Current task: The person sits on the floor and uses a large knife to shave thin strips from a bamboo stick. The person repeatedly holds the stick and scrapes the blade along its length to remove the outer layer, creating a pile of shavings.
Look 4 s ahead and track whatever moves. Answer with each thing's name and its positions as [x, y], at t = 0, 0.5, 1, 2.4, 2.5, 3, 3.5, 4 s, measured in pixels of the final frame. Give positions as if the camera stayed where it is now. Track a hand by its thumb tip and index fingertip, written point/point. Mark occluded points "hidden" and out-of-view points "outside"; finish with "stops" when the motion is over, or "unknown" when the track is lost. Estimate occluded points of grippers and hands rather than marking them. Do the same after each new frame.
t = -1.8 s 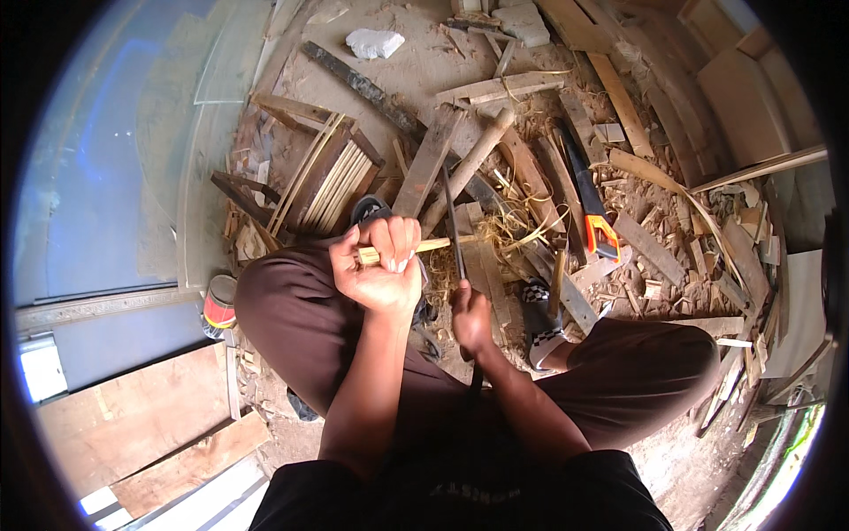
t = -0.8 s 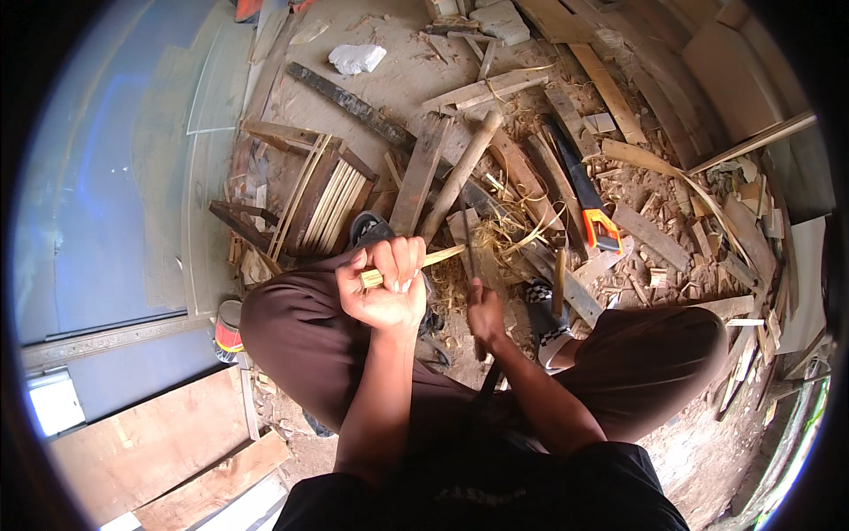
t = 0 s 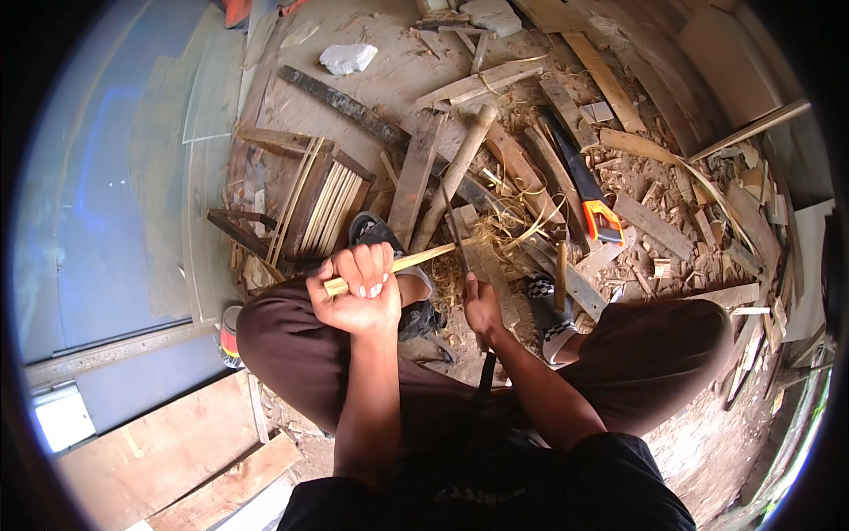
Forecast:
large knife with wooden handle: [459, 247] [449, 252] [422, 250] [470, 263] [443, 254] [459, 265] [478, 271] [441, 261]
right hand: [469, 270]/[462, 299] [455, 275]/[453, 289] [449, 281]/[448, 291] [468, 284]/[466, 297] [459, 288]/[456, 298] [464, 291]/[461, 303] [477, 292]/[475, 306] [461, 298]/[459, 308]

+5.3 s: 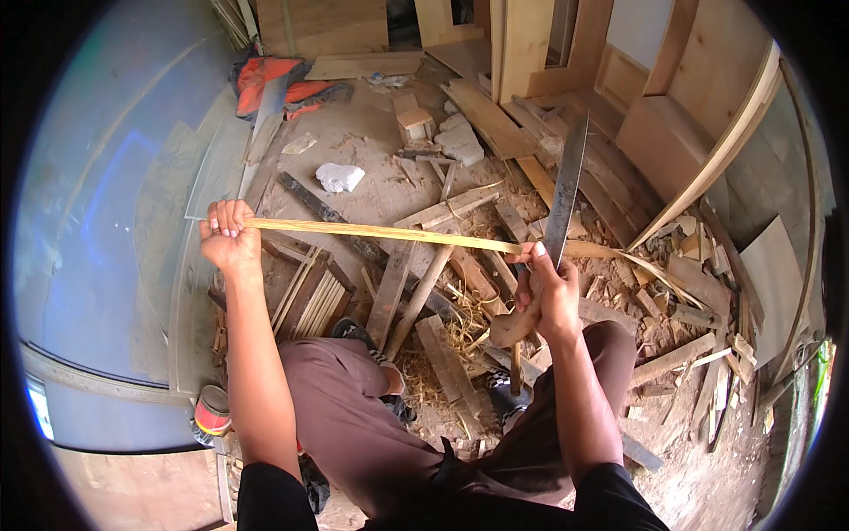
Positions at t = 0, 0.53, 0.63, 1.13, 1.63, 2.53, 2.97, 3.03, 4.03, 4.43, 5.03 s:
large knife with wooden handle: [560, 219] [574, 219] [575, 219] [559, 230] [537, 242] [575, 252] [554, 261] [541, 263] [477, 306] [380, 365] [386, 371]
thin bamboo strip: [382, 232] [373, 219] [379, 217] [369, 183] [376, 150] [527, 242] [462, 242] [451, 246] [402, 351] [404, 363] [401, 364]
left hand: [200, 212]/[212, 227] [208, 200]/[234, 191] [222, 187]/[251, 179] [412, 184]/[420, 170] [422, 170]/[431, 176] [455, 271]/[469, 255] [385, 253]/[392, 240] [382, 248]/[390, 237] [330, 338]/[357, 356] [331, 372]/[359, 387] [331, 382]/[363, 396]
right hand: [540, 245]/[522, 254] [524, 248]/[520, 247] [524, 249]/[521, 246] [513, 253]/[509, 251] [496, 266]/[499, 261] [552, 234]/[549, 238] [524, 242]/[522, 245] [512, 244]/[509, 249] [486, 322]/[469, 346] [410, 399]/[411, 391] [420, 414]/[419, 406]

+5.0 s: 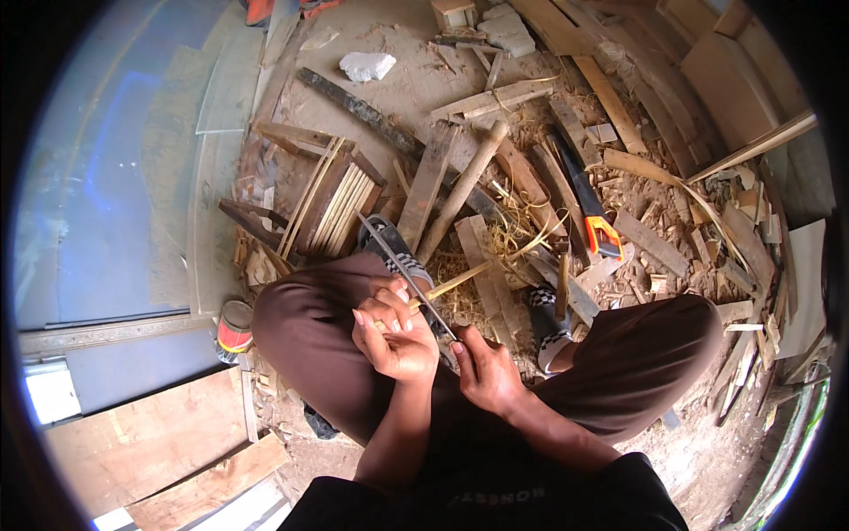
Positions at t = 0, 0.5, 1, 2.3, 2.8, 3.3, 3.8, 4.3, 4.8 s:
large knife with wooden handle: [418, 292] [417, 293] [448, 282] [471, 276] [484, 276] [479, 277] [448, 270] [454, 271] [490, 275]
thin bamboo strip: [438, 291] [435, 291] [430, 289] [441, 278] [443, 280] [430, 281] [433, 278] [433, 274] [440, 272]
left hand: [349, 314]/[388, 330] [360, 313]/[404, 328] [355, 306]/[398, 323] [360, 291]/[397, 315] [355, 289]/[395, 318] [345, 287]/[383, 312] [350, 285]/[384, 312] [345, 283]/[385, 307] [356, 275]/[396, 304]
right hand: [455, 347]/[455, 336] [460, 347]/[462, 341] [467, 335]/[471, 331] [476, 308]/[480, 307] [482, 306]/[485, 311] [479, 302]/[481, 300] [468, 306]/[471, 306] [470, 308]/[474, 310] [490, 296]/[493, 294]

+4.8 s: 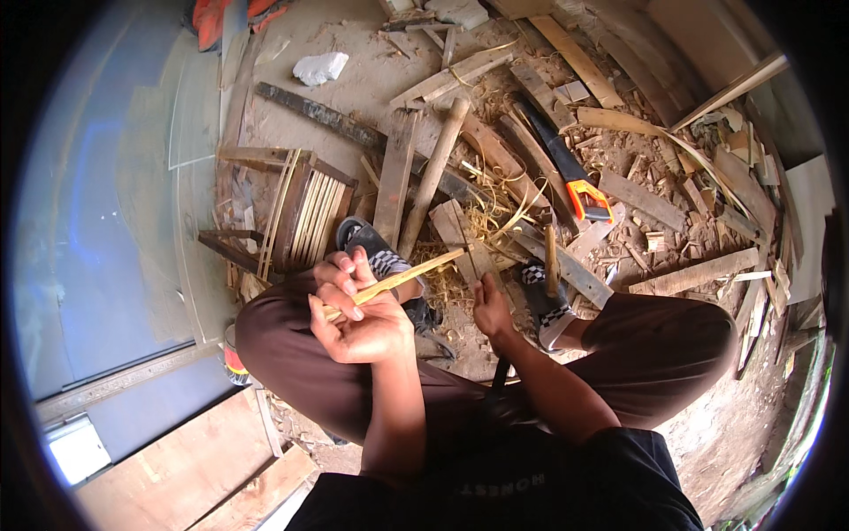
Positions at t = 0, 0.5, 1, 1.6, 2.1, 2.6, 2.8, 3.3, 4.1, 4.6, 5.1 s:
large knife with wooden handle: [471, 260] [472, 259] [507, 179] [594, 68] [628, 47] [621, 41] [606, 44] [566, 46] [494, 53] [449, 95] [600, 58]
thin bamboo strip: [395, 280] [395, 284] [166, 247] [281, 111] [291, 71] [276, 74] [267, 76] [202, 130] [360, 136] [388, 128] [354, 136]
left hand: [310, 300]/[357, 320] [315, 305]/[362, 322] [101, 296]/[121, 278] [158, 176]/[167, 166] [173, 138]/[172, 127] [178, 134]/[179, 117] [181, 123]/[185, 105] [177, 128]/[182, 116] [347, 61]/[369, 47] [357, 45]/[368, 44] [302, 103]/[297, 104]
right hand: [474, 283]/[478, 279] [480, 288]/[483, 285] [507, 209]/[496, 225] [569, 60]/[559, 79] [590, 43]/[582, 37] [573, 48]/[567, 34] [559, 53]/[549, 48] [530, 63]/[523, 71] [459, 104]/[454, 105] [423, 149]/[428, 157] [553, 71]/[547, 76]

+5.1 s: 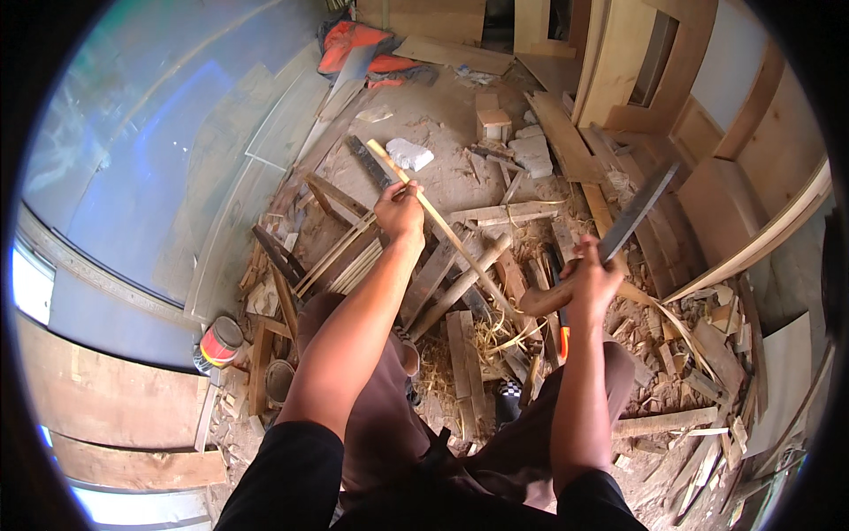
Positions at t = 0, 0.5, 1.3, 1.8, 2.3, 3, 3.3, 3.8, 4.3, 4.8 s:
large knife with wooden handle: [618, 236] [647, 268] [599, 280] [600, 283] [620, 275] [496, 289] [475, 282] [488, 291] [516, 320] [449, 316]
thin bamboo strip: [444, 228] [492, 304] [519, 321] stops
thick split bamboo piece: [460, 284] [460, 284] [482, 266] [468, 275] [428, 277] [453, 311] [439, 309] [417, 333] [414, 350] [415, 359]
left hand: [415, 183]/[410, 181] [476, 301]/[479, 304] [482, 283]/[471, 266] [472, 276]/[464, 268] [430, 271]/[422, 257] [469, 319]/[461, 311] [462, 315]/[455, 307] [441, 303]/[432, 282] [430, 313]/[435, 300] [426, 322]/[423, 311]
right hand: [586, 238]/[581, 240] [627, 257]/[622, 264] [598, 291]/[580, 293] [598, 285]/[583, 288] [622, 272]/[595, 264] [502, 362]/[513, 306] [488, 356]/[497, 299] [488, 355]/[501, 321] [513, 392]/[535, 337] [471, 401]/[471, 352]

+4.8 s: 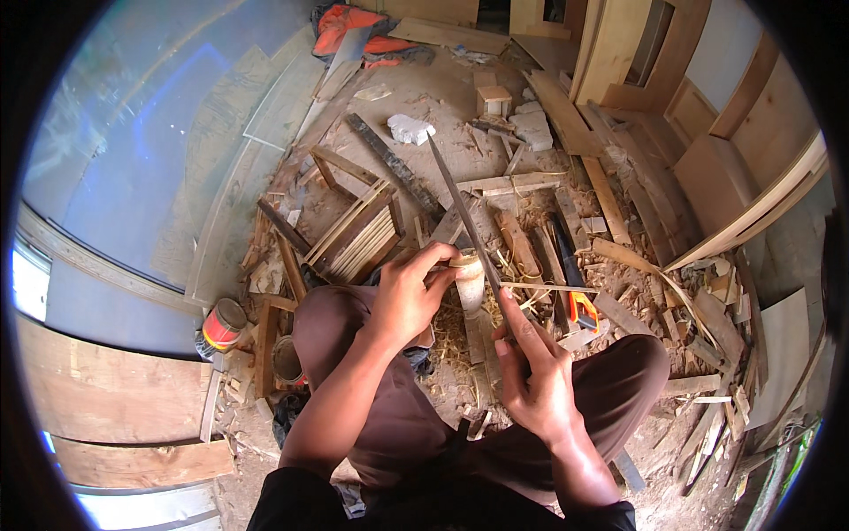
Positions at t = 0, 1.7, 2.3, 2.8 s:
large knife with wooden handle: [483, 258] [523, 266] [515, 261] [498, 254]
thick split bamboo piece: [470, 284] [491, 283] [487, 283] [483, 287]
left hand: [454, 270]/[452, 259] [499, 298]/[501, 271] [489, 271]/[475, 260] [483, 269]/[470, 265]
right hand: [508, 345]/[509, 291] [551, 336]/[550, 289] [533, 340]/[539, 287] [518, 336]/[520, 286]

